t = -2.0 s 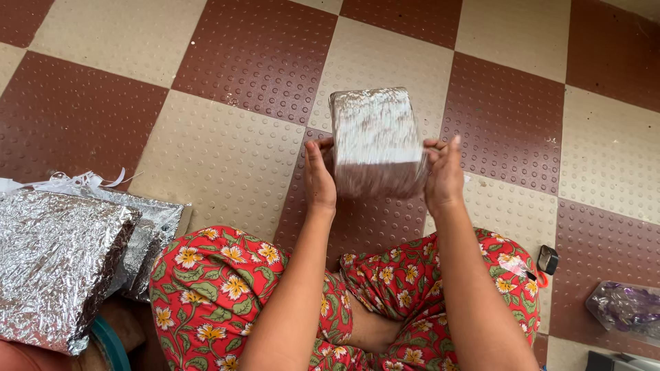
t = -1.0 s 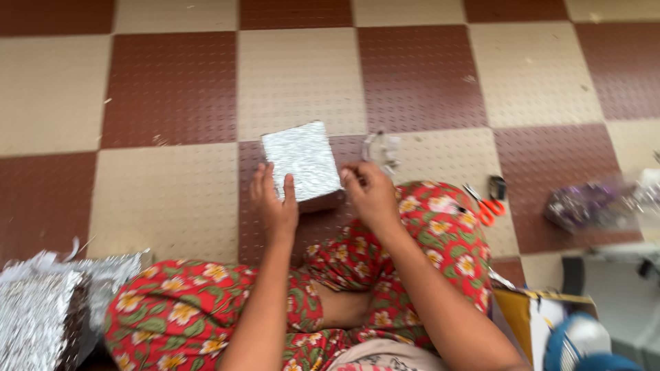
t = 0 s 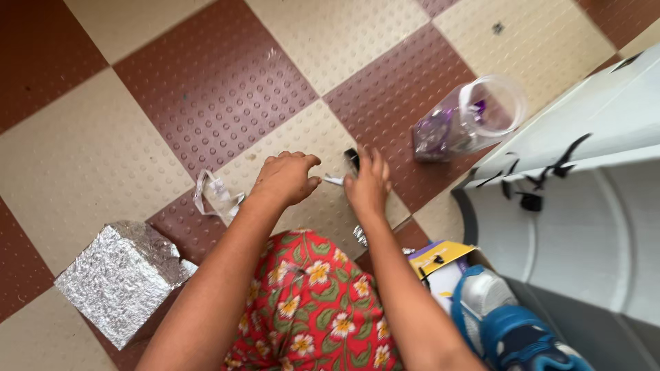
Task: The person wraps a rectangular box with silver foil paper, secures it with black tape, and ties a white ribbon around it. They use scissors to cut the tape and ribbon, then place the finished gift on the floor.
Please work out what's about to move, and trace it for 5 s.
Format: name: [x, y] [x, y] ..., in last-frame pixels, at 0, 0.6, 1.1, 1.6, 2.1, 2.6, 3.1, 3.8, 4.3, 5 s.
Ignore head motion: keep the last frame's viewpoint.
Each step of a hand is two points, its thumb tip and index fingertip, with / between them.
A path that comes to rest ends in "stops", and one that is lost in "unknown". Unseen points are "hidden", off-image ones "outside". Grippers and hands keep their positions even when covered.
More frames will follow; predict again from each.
clear plastic jar with wrappers: [466, 121] [466, 121] [466, 121] [466, 121] [466, 121] [485, 121] [351, 164] [344, 254] [293, 198] [275, 166]
black tape roll: [353, 160] [380, 138] stops
small foil scrap: [360, 236] [360, 236] [366, 188] [312, 196] [486, 80] [421, 125] [352, 174] hidden hidden hidden
left hand: [316, 183]/[315, 164] [291, 202]/[288, 187] [321, 188]/[312, 149] [317, 176]/[315, 181] [318, 160]/[329, 156] [323, 164]/[323, 186] [301, 231]/[237, 151] [291, 284]/[243, 232] [281, 226]/[227, 170] outside
right hand: [351, 178]/[363, 156] [385, 206]/[394, 193] [388, 177]/[384, 170] [355, 177]/[358, 163] [487, 95]/[486, 99] [505, 135]/[498, 126] [367, 168]/[338, 140] [295, 250]/[282, 247] [310, 234]/[302, 190] [306, 148]/[308, 127]

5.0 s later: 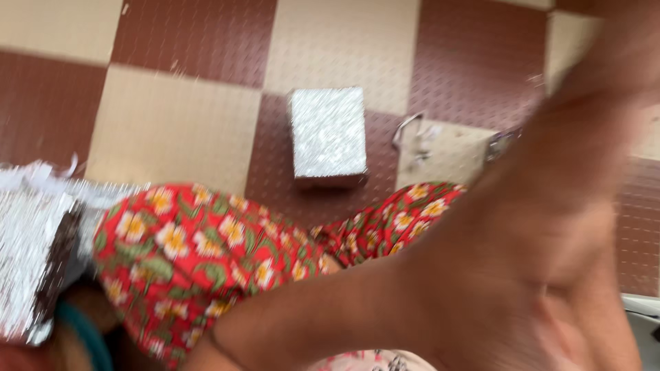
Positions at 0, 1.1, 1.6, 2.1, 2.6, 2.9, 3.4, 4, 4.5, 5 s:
white ribbon: [418, 142] [428, 123] [439, 129] [458, 139] [469, 151] [474, 148] [431, 162] [452, 186] [453, 181] [453, 179]
left hand: [635, 350]/[621, 140] [646, 355]/[644, 170] [554, 192]/[525, 59] [431, 170]/[413, 111] [463, 195]/[448, 169] [431, 165]/[422, 159] [417, 147]/[424, 153] [449, 199]/[434, 187] [426, 173]/[417, 174] [440, 156]/[428, 152]
right hand: [544, 152]/[563, 140] [407, 156]/[418, 122] [415, 133]/[419, 116] [452, 118]/[444, 125] [489, 107]/[485, 103] [524, 140]/[573, 121] [460, 162]/[446, 144] [476, 192]/[455, 189] [490, 190]/[473, 173] [456, 172]/[444, 166]

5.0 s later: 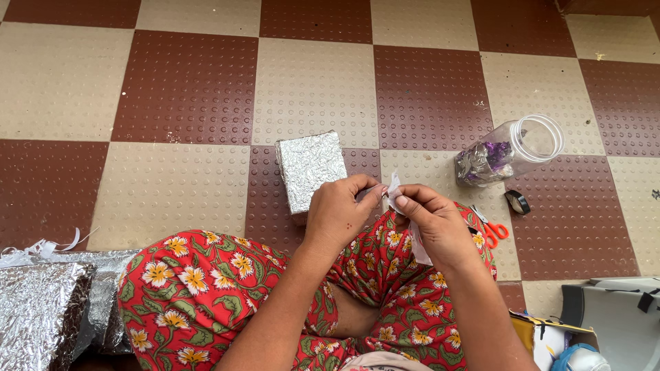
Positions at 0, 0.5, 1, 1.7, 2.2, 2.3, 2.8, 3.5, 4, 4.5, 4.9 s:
white ribbon: [402, 206] [394, 207] [388, 219] [384, 205] [330, 155] [329, 155] [325, 161] [329, 151] [340, 160] stops
left hand: [384, 188]/[376, 187] [385, 203]/[393, 196] [383, 189]/[391, 198] [380, 186]/[386, 186] [328, 151]/[325, 151] [327, 153]/[322, 153] [322, 158]/[316, 153] [324, 158]/[325, 152] [330, 160]/[327, 158] [327, 163]/[330, 157] [324, 165]/[329, 158]
right hand: [402, 200]/[392, 196] [398, 190]/[405, 182] [402, 199]/[392, 197] [395, 198]/[393, 201] [340, 149]/[339, 151] [335, 150]/[335, 152] [328, 155]/[333, 159] [332, 158]/[337, 153] [356, 154]/[363, 153] [486, 236]/[490, 231] [476, 235]/[479, 236]

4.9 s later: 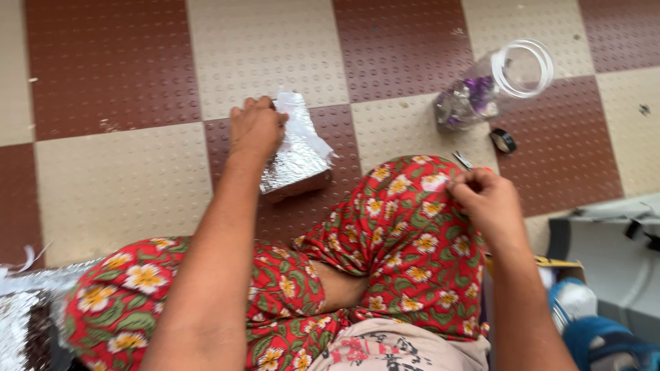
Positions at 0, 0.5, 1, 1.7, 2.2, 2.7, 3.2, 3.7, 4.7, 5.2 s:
white ribbon: [300, 126] [295, 123] [289, 116] [287, 113] [286, 116] [287, 116] [287, 114] [287, 113] [291, 124] [292, 125]
small black tape piece with translucent scrap: [443, 182] [339, 122] [300, 116] [290, 122] hidden hidden hidden hidden [304, 123] [307, 122]
right hand: [452, 185]/[455, 186] [352, 122]/[345, 114] [302, 104]/[304, 101] [300, 113]/[301, 109] [297, 114]/[298, 111] [295, 113]/[296, 110] [295, 111]/[296, 108] [296, 112]/[298, 112] [305, 123]/[310, 122] [311, 121]/[313, 120]

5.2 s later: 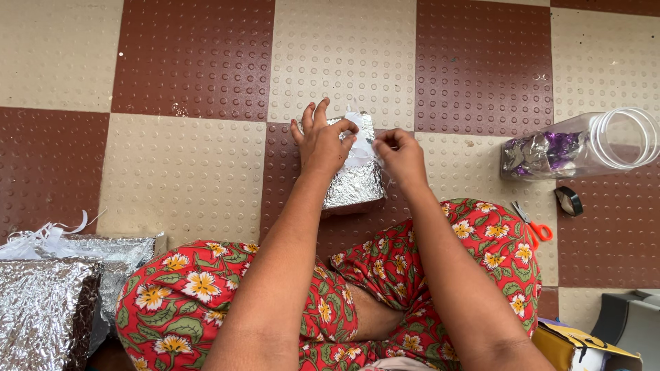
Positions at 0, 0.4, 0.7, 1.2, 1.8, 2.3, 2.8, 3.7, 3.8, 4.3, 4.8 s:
black tape roll: [568, 201] [568, 201] [568, 201] [568, 201] [568, 201] [568, 201] [568, 201] [568, 201] [568, 201] [574, 204] [561, 291]
left hand: [356, 141]/[357, 135] [358, 144]/[362, 138] [360, 140]/[360, 135] [354, 142]/[359, 138] [367, 158]/[345, 148] [348, 162]/[335, 153] [342, 161]/[334, 152] [340, 160]/[338, 144] [343, 161]/[329, 151] [407, 207]/[397, 190] outside/[592, 253]
right hand: [377, 143]/[379, 141] [375, 143]/[377, 141] [370, 143]/[378, 143] [370, 141]/[375, 143] [377, 156]/[380, 158] [381, 161]/[385, 155] [367, 154]/[357, 135] [520, 191]/[508, 179] [582, 216]/[573, 205] [573, 211]/[587, 200] [547, 302]/[512, 280]

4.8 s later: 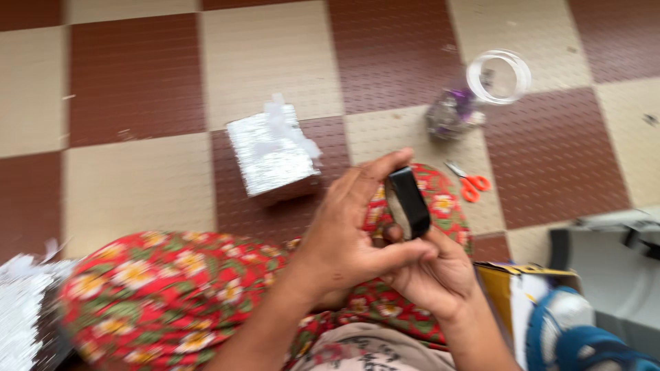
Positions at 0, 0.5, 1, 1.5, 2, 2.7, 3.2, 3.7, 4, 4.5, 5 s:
black tape roll: [407, 202] [331, 220] [345, 241] [335, 203] [330, 200] [322, 200] [324, 199] [326, 201] [324, 199] [331, 192] [337, 195]
left hand: [425, 258]/[401, 157] [321, 281]/[311, 183] [310, 240]/[310, 236] [323, 224]/[323, 202] [325, 217]/[325, 200] [321, 215]/[321, 201] [323, 214]/[324, 202] [322, 214]/[323, 203] [322, 212]/[323, 200] [326, 210]/[327, 197] [326, 189]/[324, 167]
right hand: [425, 224]/[397, 213] [351, 265]/[350, 229] [360, 246]/[346, 235] [335, 216]/[340, 194] [336, 197]/[335, 192] [333, 202]/[337, 197] [331, 208]/[335, 197] [336, 200]/[335, 192] [334, 204]/[334, 195] [350, 189]/[354, 184] [357, 204]/[362, 198]

